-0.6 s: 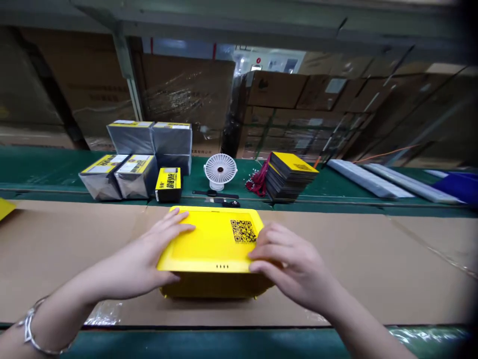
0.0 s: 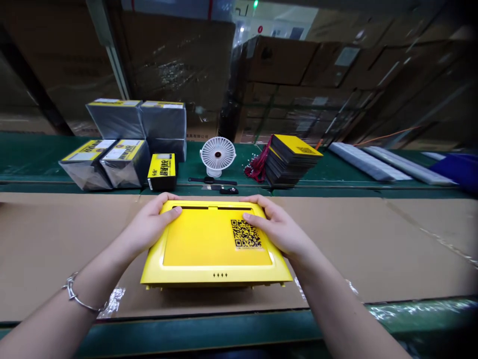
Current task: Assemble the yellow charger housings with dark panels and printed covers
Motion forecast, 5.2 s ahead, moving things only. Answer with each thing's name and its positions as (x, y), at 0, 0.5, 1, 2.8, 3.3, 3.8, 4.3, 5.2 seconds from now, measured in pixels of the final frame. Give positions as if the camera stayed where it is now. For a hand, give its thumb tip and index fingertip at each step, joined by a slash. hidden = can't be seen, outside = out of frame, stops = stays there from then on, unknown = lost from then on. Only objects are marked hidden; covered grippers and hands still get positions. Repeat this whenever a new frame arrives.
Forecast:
yellow and black printed cover: (162, 166) (164, 164) (126, 172) hidden (137, 239) (166, 267) (240, 230) (220, 234)
left hand: (184, 205)/(181, 203) (174, 177)/(167, 166) (119, 182)/(120, 174) unknown
right hand: (244, 212)/(241, 205) (237, 210)/(235, 201) (240, 201)/(236, 201) (302, 282)/(305, 300) unknown

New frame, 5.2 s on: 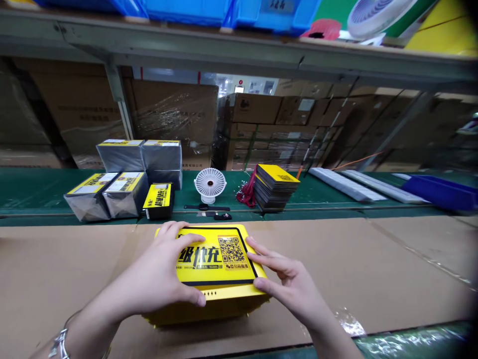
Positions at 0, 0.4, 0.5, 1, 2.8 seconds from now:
yellow charger housing with QR panel: (211, 282) (211, 282) (211, 282) (211, 282) (385, 231)
left hand: (207, 300)/(204, 240) (175, 282)/(179, 234) (177, 273)/(178, 231) (188, 277)/(184, 230) (218, 271)/(213, 253)
right hand: (254, 278)/(247, 254) (249, 270)/(243, 222) (236, 232)/(231, 218) (231, 257)/(230, 220) (368, 247)/(377, 239)

